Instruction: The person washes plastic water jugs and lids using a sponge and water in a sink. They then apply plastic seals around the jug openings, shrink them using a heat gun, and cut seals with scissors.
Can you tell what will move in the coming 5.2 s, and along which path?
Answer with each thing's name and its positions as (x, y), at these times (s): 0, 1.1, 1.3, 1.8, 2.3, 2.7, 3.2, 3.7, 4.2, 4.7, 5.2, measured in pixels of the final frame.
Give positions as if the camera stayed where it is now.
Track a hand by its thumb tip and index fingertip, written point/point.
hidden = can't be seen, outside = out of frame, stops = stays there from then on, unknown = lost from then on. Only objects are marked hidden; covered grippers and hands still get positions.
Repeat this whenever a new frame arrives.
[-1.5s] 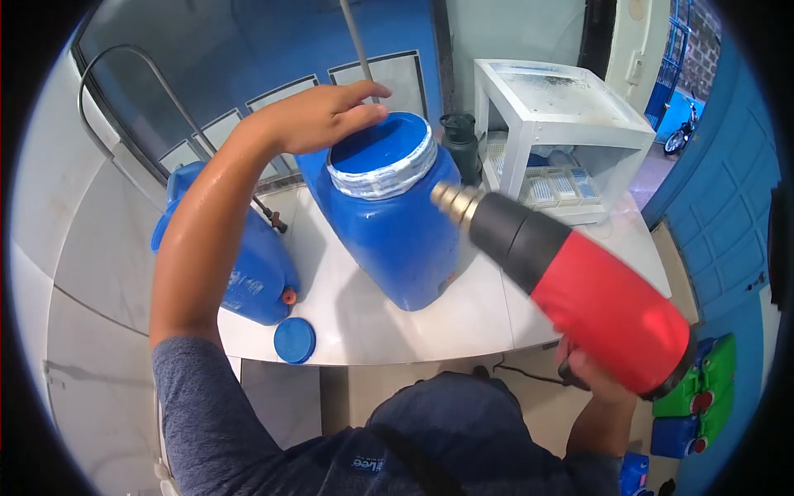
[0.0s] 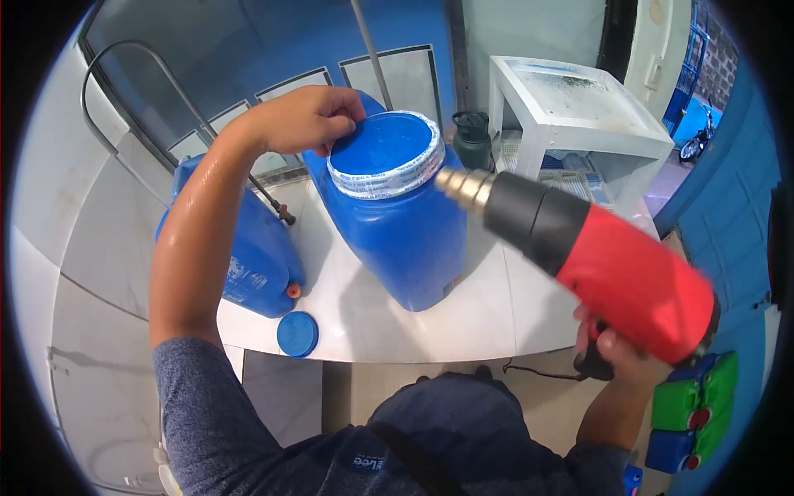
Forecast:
red and black heat gun: (605, 263) (615, 91) (574, 81) (579, 96) stops
blue water jug with blue lid: (397, 223) (415, 209) (406, 215) (418, 198) (396, 200) (404, 211) (413, 238) (432, 395) (468, 465) (560, 412) (654, 326)
left hand: (347, 124)/(356, 125) (436, 184)/(448, 150) (479, 206)/(489, 177) (412, 222)/(368, 86) (376, 215)/(316, 93) (375, 147)/(356, 84) (363, 146)/(356, 138) (419, 486)/(418, 480) (450, 483)/(441, 469) (564, 420)/(556, 414) (662, 375)/(659, 370)
right hand: (589, 351)/(588, 300) (605, 114)/(611, 114) (586, 103)/(590, 88) (398, 97)/(383, 110) (430, 105)/(402, 115) (444, 130)/(411, 131) (493, 269)/(478, 259) (551, 365)/(522, 357) (582, 447)/(583, 440) outside outside

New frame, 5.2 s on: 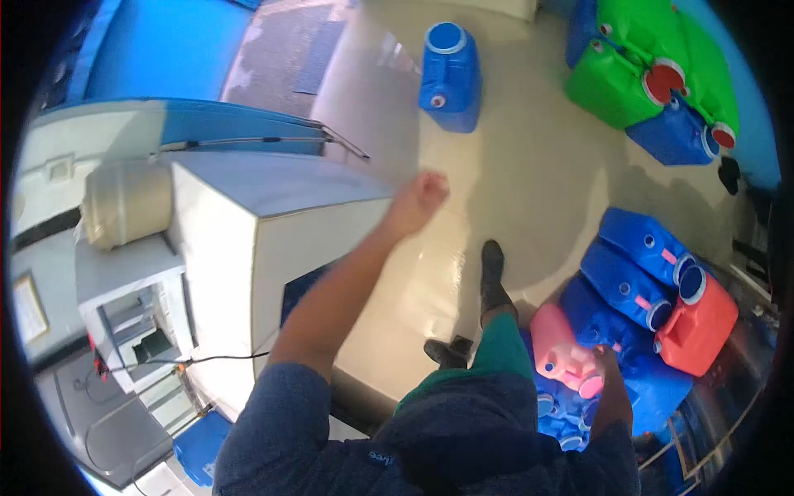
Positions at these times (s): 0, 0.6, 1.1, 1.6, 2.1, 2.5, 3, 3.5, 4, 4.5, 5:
blue water jug with cream lid: hidden hidden hidden hidden hidden hidden (510, 453) (510, 453) (510, 453) (505, 456) outside
left hand: (444, 195)/(438, 186) (321, 449)/(320, 439) (279, 463)/(271, 460) (252, 455)/(244, 452) (347, 480)/(352, 480) (405, 479)/(417, 477) (446, 473)/(460, 468) (461, 467)/(472, 459) (431, 480)/(437, 471) (435, 491)/(443, 483) outside
right hand: (595, 352)/(595, 350) (487, 330)/(487, 324) (237, 449)/(238, 446) (201, 419)/(194, 420) (201, 413)/(202, 411) (203, 407)/(199, 402) (269, 467)/(268, 462) outside (484, 478)/(483, 476) (501, 469)/(500, 467) outside

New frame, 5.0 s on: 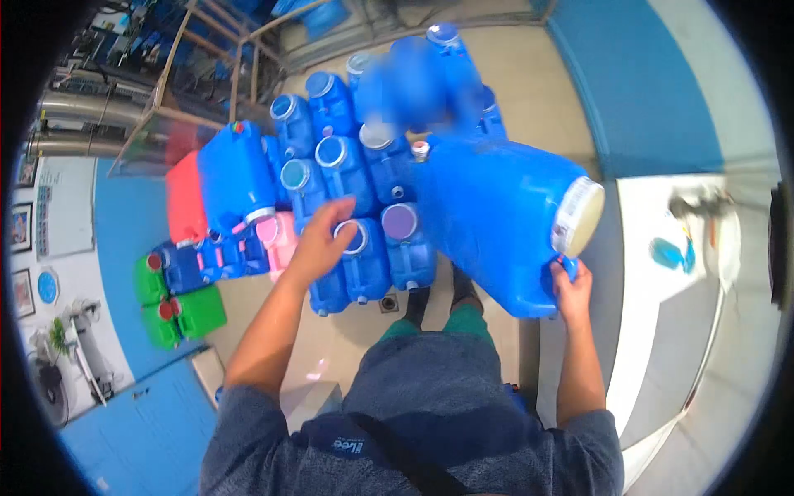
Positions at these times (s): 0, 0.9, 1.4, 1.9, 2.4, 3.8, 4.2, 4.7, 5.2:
blue water jug with cream lid: (499, 223) (632, 482) (632, 484) outside outside hidden outside stops
teal-handled scissors: (689, 252) (689, 252) (689, 252) (689, 252) (689, 252) (630, 459) outside outside outside
left hand: (357, 229)/(353, 204) (657, 486)/(665, 487) (661, 489)/(671, 487) (658, 491)/(669, 492) (669, 487)/(681, 484) unknown
right hand: (553, 265)/(553, 265) outside outside outside outside unknown

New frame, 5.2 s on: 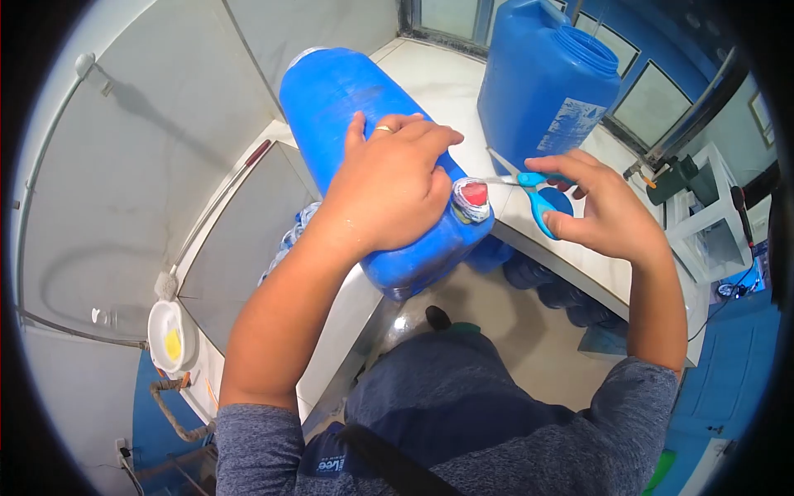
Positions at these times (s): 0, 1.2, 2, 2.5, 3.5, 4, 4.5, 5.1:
teal-handled scissors: (531, 186) (524, 202) (368, 42) (362, 61) (361, 69) stops
left hand: (430, 169)/(446, 139) (426, 185)/(447, 99) (344, 237)/(357, 229) (309, 231)/(311, 226) (313, 234)/(312, 227) (312, 227)/(323, 217) (315, 230)/(313, 224) (309, 226)/(309, 214)
right hand: (560, 213)/(540, 164) (551, 204)/(530, 186) (372, 53)/(359, 18) (364, 75)/(364, 48) (369, 76)/(370, 53) stops

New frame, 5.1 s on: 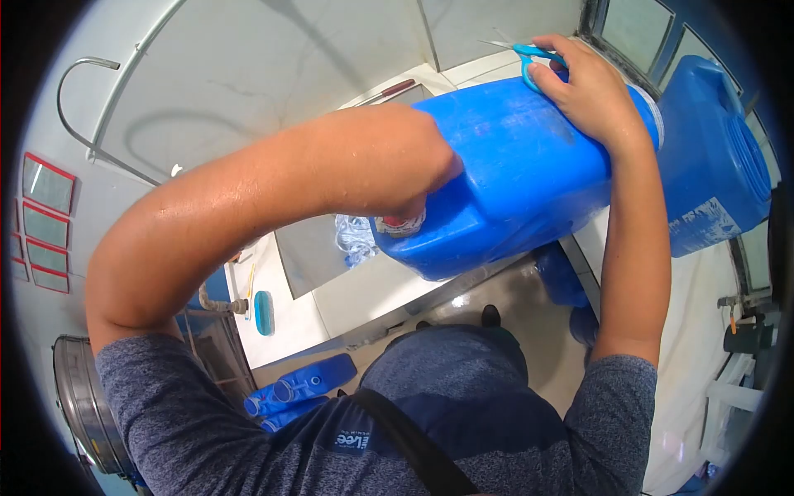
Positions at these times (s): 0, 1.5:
blue water jug with cream lid: (511, 174) (470, 162)
left hand: (406, 195)/(411, 182) (360, 186)/(356, 176)

